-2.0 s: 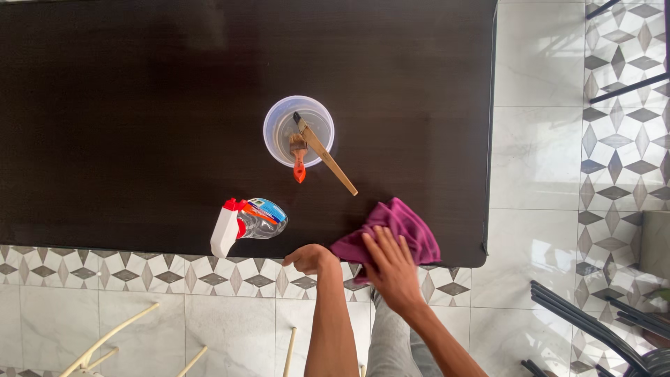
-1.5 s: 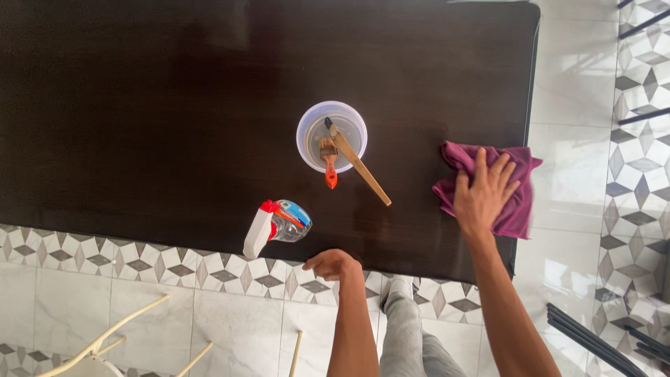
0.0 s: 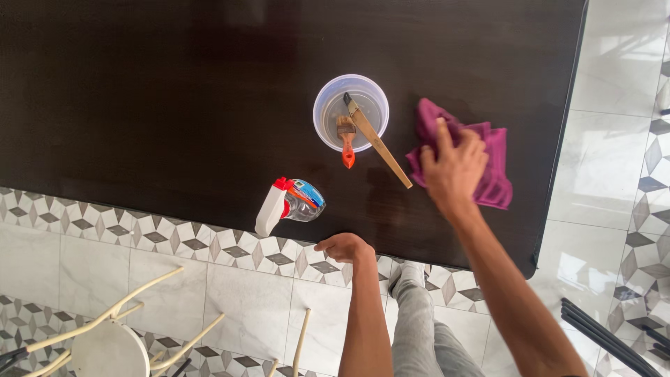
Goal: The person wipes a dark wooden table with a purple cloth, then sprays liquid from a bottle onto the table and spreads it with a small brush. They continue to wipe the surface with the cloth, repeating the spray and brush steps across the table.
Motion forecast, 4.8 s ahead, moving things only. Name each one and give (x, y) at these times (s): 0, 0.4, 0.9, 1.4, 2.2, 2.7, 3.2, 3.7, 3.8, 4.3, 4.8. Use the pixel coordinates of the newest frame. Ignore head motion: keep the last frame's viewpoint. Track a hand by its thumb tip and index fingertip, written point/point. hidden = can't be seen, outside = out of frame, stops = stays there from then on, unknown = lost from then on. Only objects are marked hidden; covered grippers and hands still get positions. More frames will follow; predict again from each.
purple cloth: (463, 155) (412, 232) (529, 196) (423, 165) (443, 141) (429, 235) (532, 177) (392, 216) (400, 229) (505, 210) (451, 238)
long wooden-handled brush: (377, 140) (377, 140) (377, 140) (380, 141) (337, 165) stops
right hand: (425, 152)/(443, 125) (379, 240)/(380, 213) (516, 183)/(546, 166) (393, 159)/(403, 123) (417, 132)/(431, 102) (412, 241)/(422, 214) (525, 153)/(564, 140) (375, 218)/(387, 189) (392, 237)/(402, 207) (493, 188)/(535, 175) (443, 240)/(458, 209)

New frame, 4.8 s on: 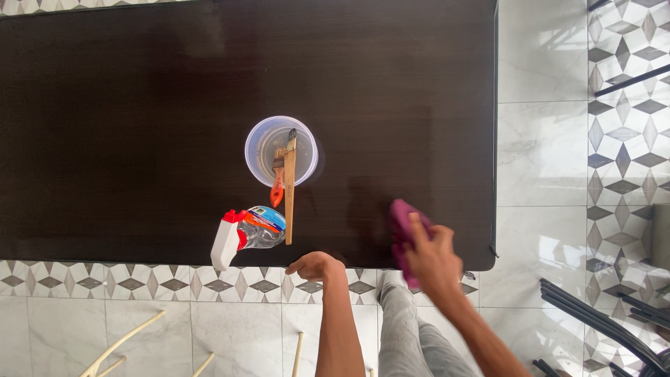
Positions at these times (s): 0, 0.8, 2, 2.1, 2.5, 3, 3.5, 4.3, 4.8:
purple cloth: (412, 241) (341, 200) (337, 273) (343, 285) (465, 304) (316, 270) (485, 261) (426, 228) (428, 243)
left hand: (290, 269)/(314, 254) (291, 269)/(308, 264) (282, 278)/(304, 267) (279, 280)/(303, 271) (279, 284)/(286, 279) (277, 289)/(282, 282) (303, 262)/(303, 257) (408, 236)/(391, 227) (404, 227)/(401, 238)
right hand: (406, 245)/(415, 213) (339, 218)/(337, 187) (334, 279)/(317, 249) (352, 298)/(336, 270) (448, 300)/(470, 272) (319, 278)/(312, 248) (470, 259)/(482, 230) (424, 233)/(437, 222) (430, 222)/(444, 221)

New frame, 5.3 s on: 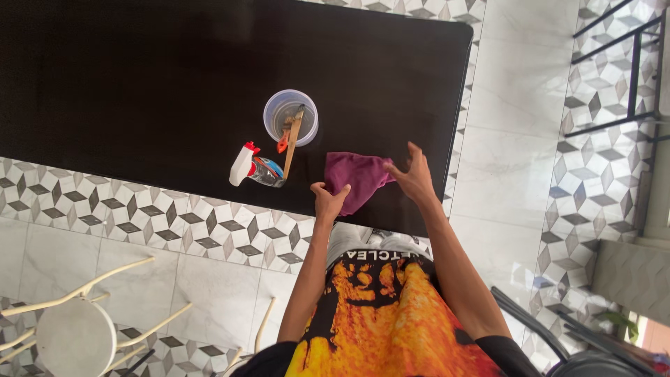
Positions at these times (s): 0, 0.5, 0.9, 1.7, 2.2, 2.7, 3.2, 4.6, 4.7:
purple cloth: (356, 180) (360, 179) (380, 164) (377, 152) (377, 152) (368, 164) (361, 181) (350, 194) (350, 194)
round translucent plastic bowl: (290, 118) (290, 118) (290, 118) (290, 118) (319, 124) (416, 125) (347, 118) (306, 105) (306, 105)
small orange-handled brush: (285, 137) (285, 137) (285, 137) (285, 137) (314, 144) (404, 139) (348, 133) (290, 91) (291, 93)
long wooden-handled brush: (292, 142) (292, 142) (292, 142) (292, 142) (326, 153) (413, 155) (361, 140) (325, 114) (325, 114)
left hand: (347, 184)/(324, 184) (347, 181)/(339, 183) (352, 163)/(344, 170) (320, 172)/(314, 166) (322, 181)/(320, 176) (346, 175)/(333, 171) (340, 202)/(333, 198) (323, 152)/(310, 144) (322, 151)/(312, 147)
right hand: (384, 166)/(409, 146) (387, 175)/(389, 178) (419, 149)/(426, 152) (324, 141)/(335, 140) (340, 142)/(343, 140) (427, 148)/(428, 147) (371, 125)/(372, 124) (313, 137)/(298, 120) (308, 133)/(301, 124)

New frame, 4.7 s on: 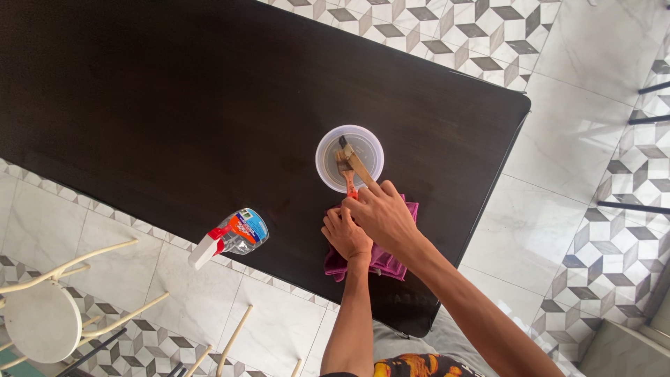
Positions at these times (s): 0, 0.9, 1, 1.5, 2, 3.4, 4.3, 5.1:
small orange-handled brush: (348, 176) (442, 148) (431, 148) (418, 131) (427, 63) (527, 165) (466, 206) (401, 174)
left hand: (360, 213)/(350, 209) (355, 213)/(355, 212) (356, 213)/(356, 212) (357, 211)/(358, 210) (360, 210)/(361, 211) stops
right hand: (355, 212)/(349, 202) (468, 181)/(455, 170) (459, 181)/(446, 171) (433, 133)/(434, 134) (443, 63)/(444, 62) (522, 193)/(517, 200) (463, 233)/(455, 244) (407, 195)/(408, 207)

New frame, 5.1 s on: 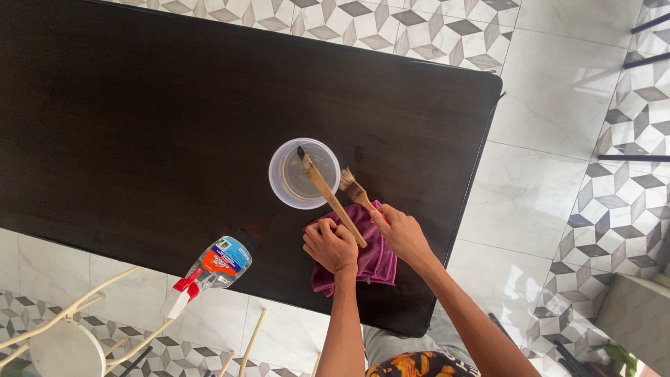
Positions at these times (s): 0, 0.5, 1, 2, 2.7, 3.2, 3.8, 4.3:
small orange-handled brush: (359, 195) (365, 168) (371, 133) (373, 185) (411, 58) (381, 211) (390, 90) (385, 198)
right hand: (373, 211)/(378, 220) (382, 162)/(387, 172) (393, 141)/(398, 155) (390, 203)/(394, 197) (423, 80)/(424, 71) (396, 234)/(388, 215) (389, 121)/(391, 106) (388, 229)/(385, 219)

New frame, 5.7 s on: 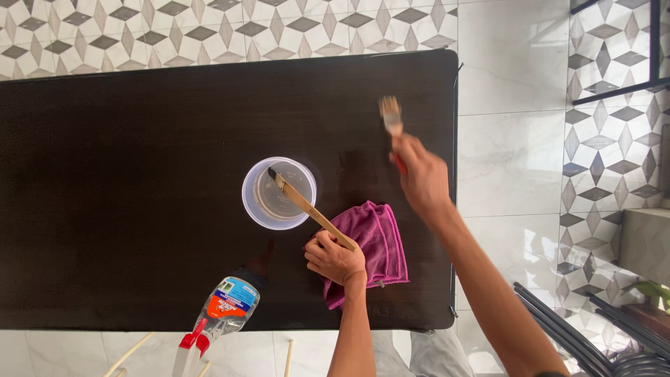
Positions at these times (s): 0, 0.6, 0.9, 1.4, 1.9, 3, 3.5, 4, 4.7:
small orange-handled brush: (394, 128) (415, 100) (412, 130) (425, 140) (443, 177) (453, 199) (358, 205) (456, 193) (344, 176)
right hand: (397, 157)/(397, 150) (419, 129)/(411, 122) (417, 158)/(411, 147) (430, 172)/(423, 156) (451, 206)/(440, 188) (451, 238)/(446, 211) (360, 234)/(354, 221) (462, 206)/(461, 199) (348, 173)/(345, 170)

